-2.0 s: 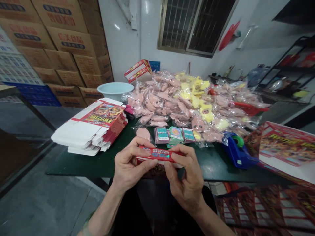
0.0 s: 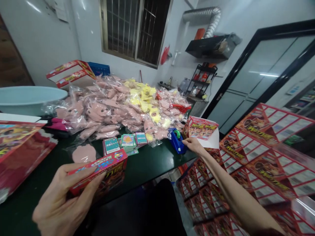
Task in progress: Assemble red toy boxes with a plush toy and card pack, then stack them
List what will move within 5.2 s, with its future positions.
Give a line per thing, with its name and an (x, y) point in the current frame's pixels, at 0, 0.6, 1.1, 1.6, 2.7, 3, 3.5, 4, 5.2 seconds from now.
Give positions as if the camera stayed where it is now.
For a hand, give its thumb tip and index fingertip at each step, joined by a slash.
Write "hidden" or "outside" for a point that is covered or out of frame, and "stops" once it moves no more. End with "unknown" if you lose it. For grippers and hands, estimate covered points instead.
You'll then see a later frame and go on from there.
small red toy box: (98, 174) (101, 174) (97, 175) (102, 177) (104, 170) (115, 182) (213, 140) (215, 129) hidden
left hand: (103, 176)/(94, 170) (103, 174)/(94, 169) (102, 175)/(92, 170) (97, 177)/(88, 169) (94, 172)/(99, 164) (108, 188)/(117, 175) (157, 175)/(166, 163) (203, 155)/(204, 149) (106, 157)/(111, 149)
right hand: (184, 136)/(184, 139) (187, 140)/(186, 140) (183, 149)/(184, 151) (123, 173)/(143, 140) (104, 184)/(120, 163) (133, 182)/(133, 156) (225, 137)/(223, 133) (222, 125)/(224, 124) unknown

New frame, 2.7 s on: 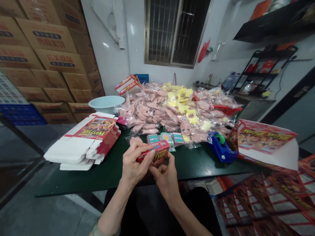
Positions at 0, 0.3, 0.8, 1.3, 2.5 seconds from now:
small red toy box: (155, 153) (165, 163) (285, 150) (290, 137) hidden
left hand: (151, 152)/(154, 147) (160, 166)/(167, 158) (198, 171)/(209, 161) (263, 169)/(265, 162) (157, 144)/(160, 138)
right hand: (154, 164)/(163, 152) (177, 169)/(178, 147) (313, 150)/(308, 143) (309, 133)/(313, 132) unknown

